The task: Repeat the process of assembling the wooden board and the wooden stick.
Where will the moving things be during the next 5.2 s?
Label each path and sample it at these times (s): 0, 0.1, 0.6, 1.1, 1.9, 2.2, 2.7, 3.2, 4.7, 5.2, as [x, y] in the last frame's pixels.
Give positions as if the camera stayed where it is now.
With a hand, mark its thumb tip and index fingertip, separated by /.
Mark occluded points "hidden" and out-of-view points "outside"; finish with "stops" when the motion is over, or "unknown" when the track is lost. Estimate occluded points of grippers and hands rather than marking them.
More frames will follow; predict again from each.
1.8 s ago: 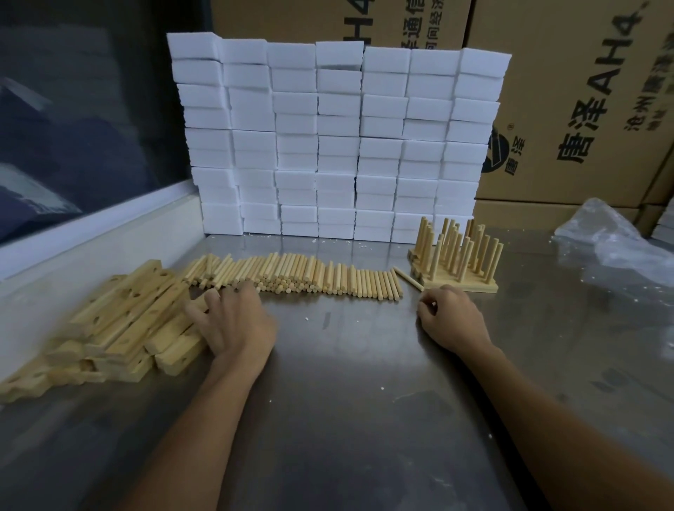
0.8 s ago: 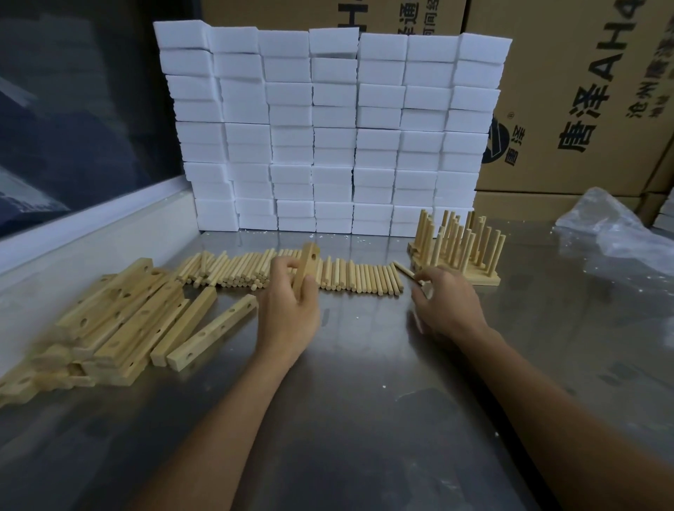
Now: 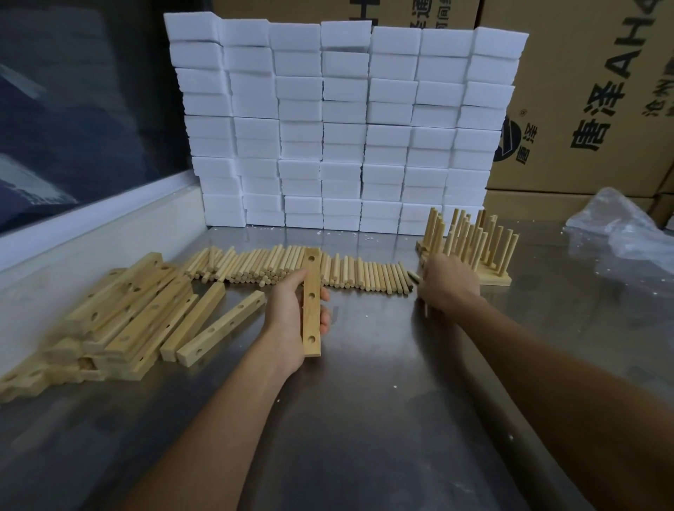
wooden board with three holes: [312, 302] [312, 302] [314, 303] [311, 304] [312, 304] [311, 304] [314, 304] [322, 303] [348, 283] [351, 281]
thin wooden stick: [416, 279] [421, 275] [415, 270] [418, 281] [396, 273] [389, 269] [398, 271] [396, 262] [385, 263] [384, 261]
left hand: [310, 268]/[327, 290] [310, 269]/[329, 289] [314, 269]/[331, 285] [310, 271]/[328, 284] [322, 271]/[328, 281] [318, 270]/[328, 282] [314, 266]/[331, 282] [320, 266]/[333, 279] [352, 271]/[356, 250] [356, 270]/[357, 245]
right hand: [425, 283]/[428, 280] [421, 278]/[428, 282] [411, 265]/[405, 261] [410, 278]/[409, 274] [407, 262]/[405, 268] [394, 280]/[395, 265] [394, 265]/[385, 255] [379, 251]/[381, 256] [366, 257]/[369, 263] [373, 255]/[374, 269]

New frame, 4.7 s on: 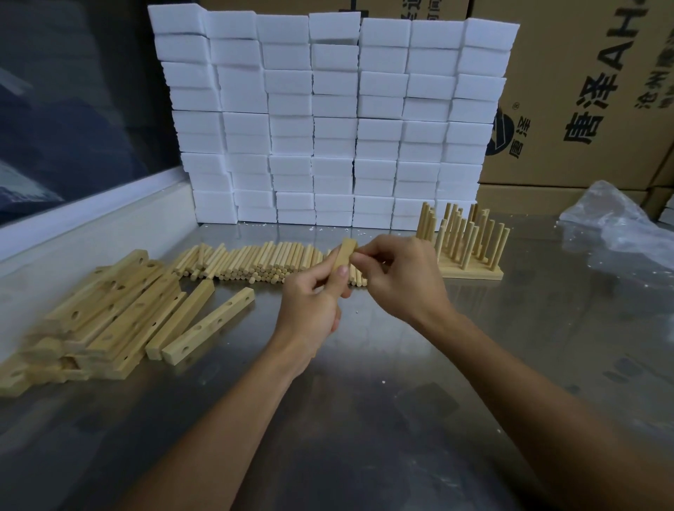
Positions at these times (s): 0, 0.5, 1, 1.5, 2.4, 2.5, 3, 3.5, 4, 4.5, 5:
wooden board with three holes: [336, 278] [339, 276] [341, 274] [310, 293] [293, 287] stops
thin wooden stick: [373, 258] [372, 256] [373, 253] [345, 239] [304, 224] [305, 224] [307, 227] stops
thin wooden stick: hidden hidden hidden hidden [402, 275] [402, 274] [401, 268] [395, 247] [388, 234] [397, 238] [373, 259]
left hand: [340, 266]/[344, 245] [343, 265]/[345, 240] [347, 263]/[346, 231] [309, 261]/[317, 249] [288, 264]/[296, 254] stops
right hand: [354, 252]/[356, 258] [361, 250]/[362, 264] [365, 242]/[362, 266] [390, 213]/[373, 236] [407, 281]/[407, 283] [403, 282]/[406, 282] [408, 271]/[411, 285] [388, 244]/[383, 245] [387, 218]/[373, 232] [379, 231]/[377, 239] [379, 267]/[371, 240]

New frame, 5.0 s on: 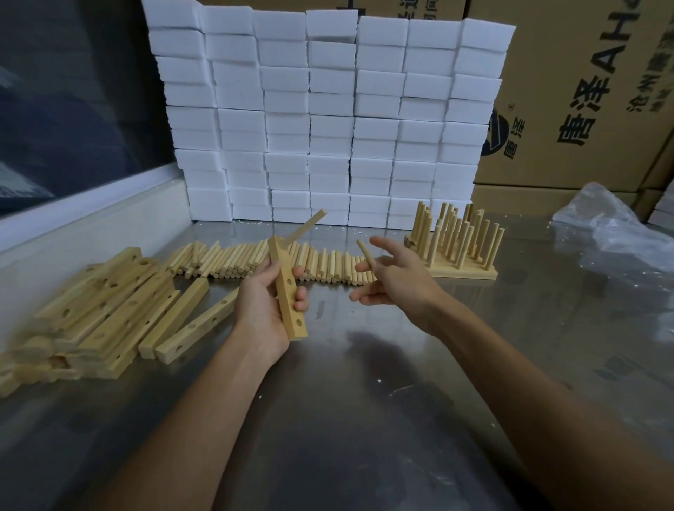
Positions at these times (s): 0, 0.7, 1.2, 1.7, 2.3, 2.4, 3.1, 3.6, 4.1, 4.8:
wooden board with three holes: [288, 288] [288, 287] [302, 285] [304, 287] [313, 287] [313, 286] [319, 286] [293, 293] [286, 299] [286, 299]
thin wooden stick: [305, 227] [306, 227] [328, 226] [343, 238] [357, 246] [359, 246] [359, 246] [317, 238] [294, 241] [295, 241]
thin wooden stick: [370, 258] [359, 262] [330, 278] [322, 283] [326, 283] [325, 281] [335, 283] [323, 275] [304, 270] [308, 269]
thin wooden stick: hidden hidden hidden hidden hidden hidden hidden hidden [393, 273] [404, 283]
left hand: [283, 261]/[290, 249] [283, 261]/[290, 248] [300, 258]/[313, 245] [307, 259]/[311, 240] [318, 260]/[324, 241] [318, 258]/[324, 240] [321, 259]/[325, 238] [287, 266]/[291, 254] [277, 274]/[283, 272] [276, 273]/[281, 267]
right hand: [376, 266]/[368, 239] [344, 256]/[339, 251] [319, 281]/[319, 281] [323, 282]/[320, 284] [331, 289]/[330, 286] [327, 281]/[329, 285] [327, 276]/[334, 290] [350, 238]/[348, 261] [374, 290]/[382, 288] [407, 298]/[409, 291]

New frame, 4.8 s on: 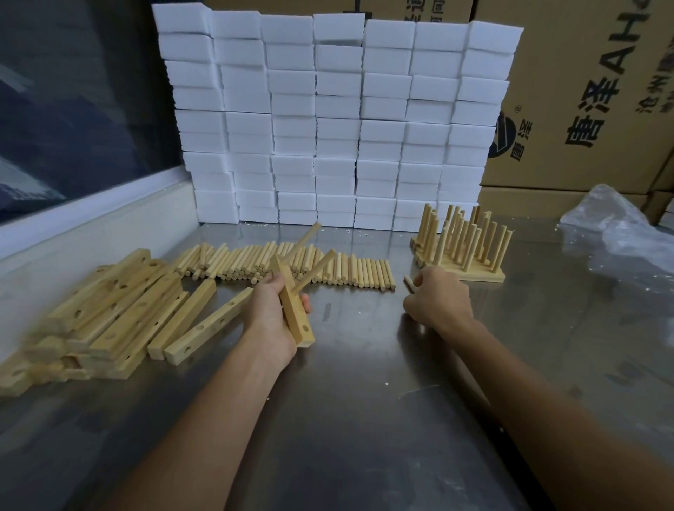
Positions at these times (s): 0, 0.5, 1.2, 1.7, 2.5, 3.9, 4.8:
wooden board with three holes: [293, 301] [293, 299] [294, 298] [294, 297] [293, 297] [288, 286] [295, 291]
thin wooden stick: [302, 243] [302, 240] [302, 237] [302, 237] [302, 238] [315, 232] [329, 242]
thin wooden stick: [411, 286] [397, 273] [371, 240] [369, 243] [356, 260] [306, 315] [309, 321]
left hand: [283, 275]/[287, 269] [283, 274]/[288, 266] [284, 273]/[289, 266] [285, 271]/[288, 265] [284, 271]/[289, 263] [288, 254]/[293, 254] [299, 262]/[294, 252]
right hand: [414, 301]/[416, 294] [398, 277]/[382, 261] [365, 234]/[354, 229] [365, 236]/[351, 241] [361, 269]/[351, 248] [307, 317]/[305, 316] [316, 325]/[310, 329]

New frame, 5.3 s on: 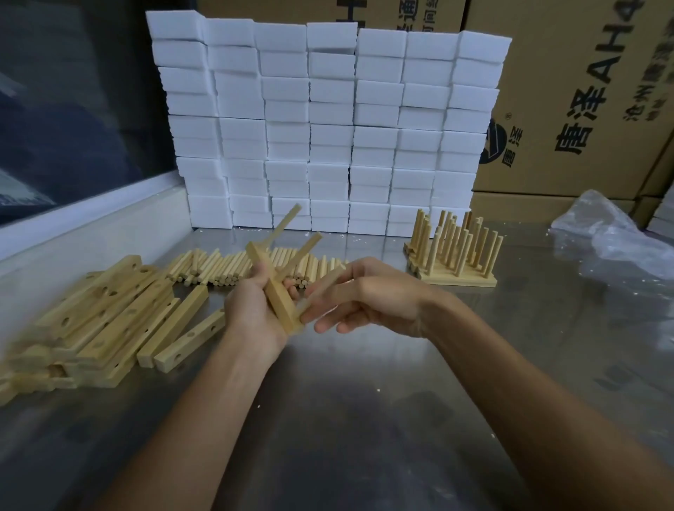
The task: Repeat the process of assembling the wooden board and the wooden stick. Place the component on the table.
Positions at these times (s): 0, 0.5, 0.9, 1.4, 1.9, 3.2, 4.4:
wooden board with three holes: [275, 288] [308, 278] [324, 289] [353, 301] [436, 304] [462, 285] [465, 286]
pale wooden board with three holes: [200, 334] [200, 334] [200, 334] [200, 334] [200, 334] [200, 334] [274, 266]
thin wooden stick: [280, 225] [277, 230] [297, 247] [327, 256] [404, 270] [433, 254] [434, 255]
thin wooden stick: [299, 256] [317, 238] [335, 254] [364, 260] [437, 272] [464, 255] [465, 256]
thin wooden stick: [320, 289] [356, 244] [369, 259] [401, 267] [475, 276] [499, 258] [498, 259]
left hand: [265, 263]/[279, 267] [294, 272]/[284, 265] [305, 290]/[292, 277] [329, 300]/[318, 286] [313, 297]/[309, 290] [305, 296]/[309, 292] [279, 255]/[274, 252]
right hand: [314, 304]/[303, 304] [355, 251]/[349, 262] [367, 268]/[376, 252] [356, 303]/[351, 294] [443, 306]/[428, 300] [445, 297]/[450, 295] [389, 274]/[386, 276]

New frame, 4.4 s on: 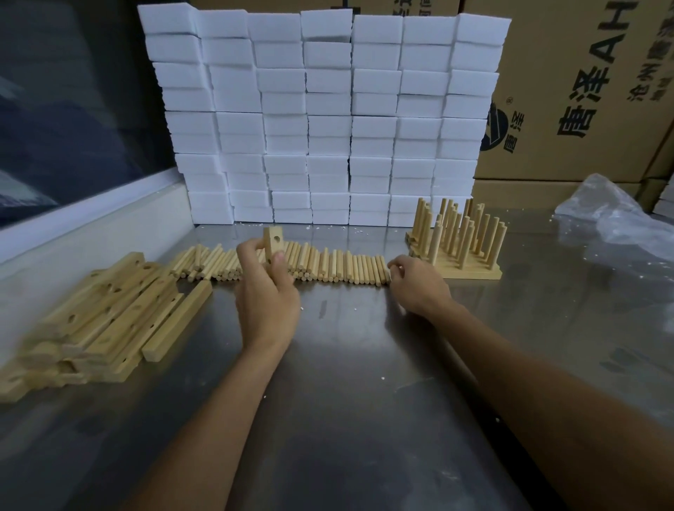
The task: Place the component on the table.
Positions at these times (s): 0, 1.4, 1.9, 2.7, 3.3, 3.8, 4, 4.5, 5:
pale wooden board with three holes: [275, 258] [297, 299] [299, 299] [299, 298] [301, 296] [318, 295] [322, 298] [326, 302] [331, 298]
thin wooden stick: [392, 270] [393, 242] [359, 241] [373, 242] [370, 238] [358, 250] [353, 254] [354, 257] [359, 256]
left hand: [280, 248]/[275, 245] [297, 255]/[301, 270] [299, 256]/[304, 273] [300, 254]/[305, 272] [298, 252]/[312, 260] [321, 253]/[331, 241] [329, 256]/[340, 244] [336, 261]/[343, 249] [341, 261]/[345, 240]
right hand: [391, 264]/[388, 266] [382, 231]/[383, 247] [362, 221]/[374, 235] [360, 231]/[358, 231] [359, 231]/[356, 228] [344, 242]/[343, 246] [341, 251]/[341, 248] [359, 263]/[356, 263] [356, 256]/[357, 258]

